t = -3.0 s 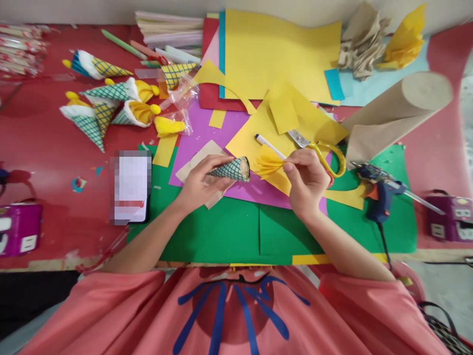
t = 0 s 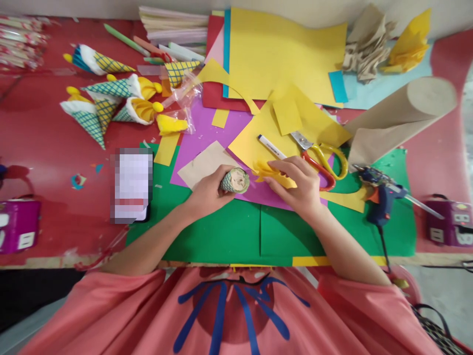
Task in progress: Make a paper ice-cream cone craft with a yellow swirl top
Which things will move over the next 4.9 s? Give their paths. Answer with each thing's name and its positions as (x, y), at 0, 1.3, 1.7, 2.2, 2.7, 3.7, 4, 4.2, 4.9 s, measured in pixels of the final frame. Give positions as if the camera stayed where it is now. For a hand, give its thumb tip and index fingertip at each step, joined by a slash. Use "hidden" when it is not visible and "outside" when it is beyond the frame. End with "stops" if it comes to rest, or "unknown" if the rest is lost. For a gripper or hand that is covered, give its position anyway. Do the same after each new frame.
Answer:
light-blue crosshatched paper cone: (232, 181) (227, 172) stops
pleated yellow paper swirl: (272, 175) (250, 163) (258, 162) (271, 161) (242, 166) (240, 171) (232, 172) (231, 171) (240, 173)
left hand: (234, 192)/(235, 173) (231, 182)/(228, 164) (228, 181)/(227, 164) (231, 183)/(230, 166) (230, 186)/(231, 169) (229, 184)/(229, 167) (229, 184)/(229, 169) (229, 184)/(229, 168) (232, 186)/(230, 164)
right hand: (266, 177)/(266, 167) (241, 191)/(239, 165) (244, 177)/(245, 174) (254, 156)/(255, 163) (231, 151)/(229, 158) (227, 165)/(222, 166) (233, 163)/(223, 166) (235, 163)/(224, 165) (259, 164)/(244, 147)

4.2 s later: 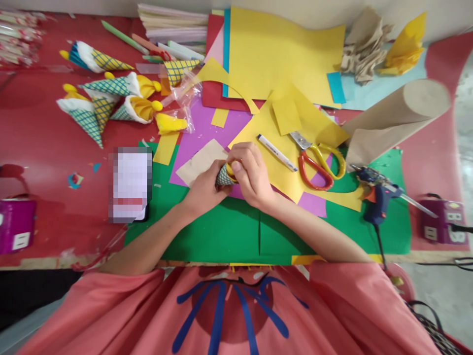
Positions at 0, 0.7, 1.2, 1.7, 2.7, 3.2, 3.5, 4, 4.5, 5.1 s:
light-blue crosshatched paper cone: (224, 177) (225, 175) (229, 178) (230, 180) (233, 178) (231, 178) (229, 181) (235, 180) stops
pleated yellow paper swirl: (231, 171) (240, 172) (245, 179) (248, 179) (249, 177) (249, 178) (244, 182) (248, 178) stops
left hand: (229, 183)/(228, 167) (232, 185)/(230, 164) (232, 188)/(234, 166) (228, 187)/(233, 168) (232, 187)/(239, 167) (229, 185)/(235, 168) (231, 187)/(234, 169) (228, 187)/(237, 170) (226, 188)/(235, 170) (237, 189)/(237, 166)
right hand: (235, 163)/(224, 164) (259, 163)/(244, 147) (254, 186)/(251, 177) (255, 186)/(253, 181) (248, 186)/(245, 186) (258, 184)/(255, 176) (254, 186)/(250, 181) (250, 183)/(248, 185) (248, 186)/(247, 190) (249, 188)/(248, 182)

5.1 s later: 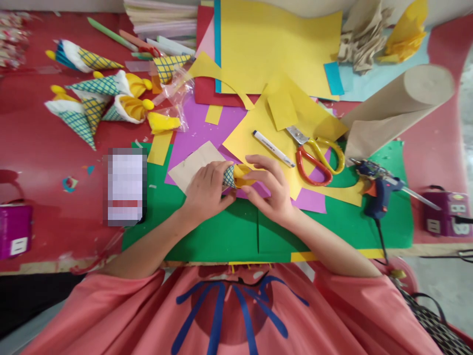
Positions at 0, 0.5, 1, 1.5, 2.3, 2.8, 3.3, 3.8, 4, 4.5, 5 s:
left hand: (233, 188)/(232, 164) (223, 183)/(228, 166) (224, 183)/(228, 166) (225, 184)/(227, 163) (224, 183)/(229, 164) (224, 182)/(229, 163) (226, 184)/(231, 163) (226, 185)/(231, 165) (224, 186)/(231, 163) (220, 185)/(230, 165) (231, 186)/(231, 162)
right hand: (244, 186)/(242, 180) (248, 180)/(243, 177) (245, 180)/(245, 180) (244, 183)/(240, 181) (241, 186)/(235, 183) (240, 187)/(236, 183) (243, 184)/(237, 182) (245, 177)/(245, 179) (244, 179)/(244, 181) (240, 184)/(238, 187) (239, 185)/(236, 186)

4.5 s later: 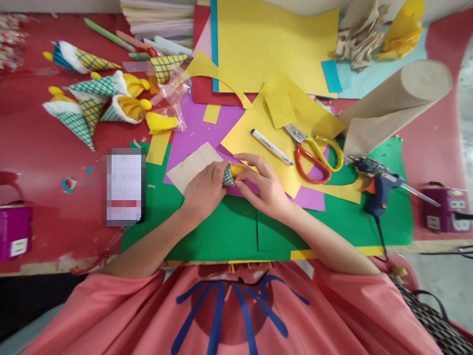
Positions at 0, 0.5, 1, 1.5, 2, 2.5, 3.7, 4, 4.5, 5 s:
light-blue crosshatched paper cone: (228, 177) (229, 176) (230, 175) (230, 176) (228, 175) (225, 176) (223, 177) (218, 179) (224, 179) (226, 179)
left hand: (219, 185)/(228, 164) (230, 185)/(229, 161) (227, 183)/(232, 164) (226, 184)/(231, 165) (231, 184)/(231, 160) (225, 184)/(227, 162) (232, 186)/(227, 162) stops
right hand: (239, 183)/(236, 185) (237, 184)/(235, 185) (243, 177)/(242, 177) (242, 180)/(239, 181) (239, 184)/(238, 183) (244, 184)/(241, 180) (240, 188)/(242, 180) (253, 182)/(249, 172) (246, 186)/(238, 177) (245, 184)/(239, 180)

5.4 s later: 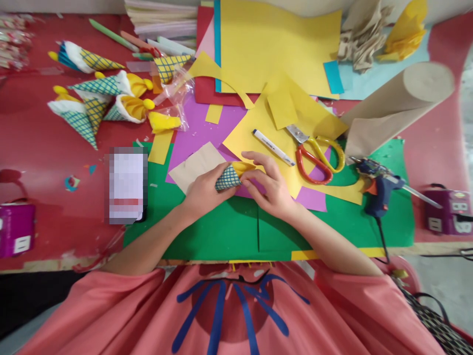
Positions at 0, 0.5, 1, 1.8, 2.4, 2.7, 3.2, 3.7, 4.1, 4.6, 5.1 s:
right hand: (246, 182)/(240, 181) (241, 185)/(241, 184) (243, 185)/(239, 180) (242, 188)/(240, 178) (238, 188)/(237, 184) (239, 188)/(237, 185) (244, 185)/(240, 185) stops

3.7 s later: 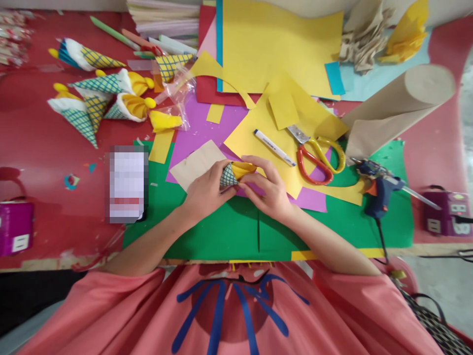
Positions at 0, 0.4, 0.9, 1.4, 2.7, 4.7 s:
right hand: (243, 186)/(240, 184) (248, 184)/(243, 179) (245, 185)/(240, 184) (246, 186)/(240, 181) (241, 183)/(239, 182) (270, 158)/(265, 171)

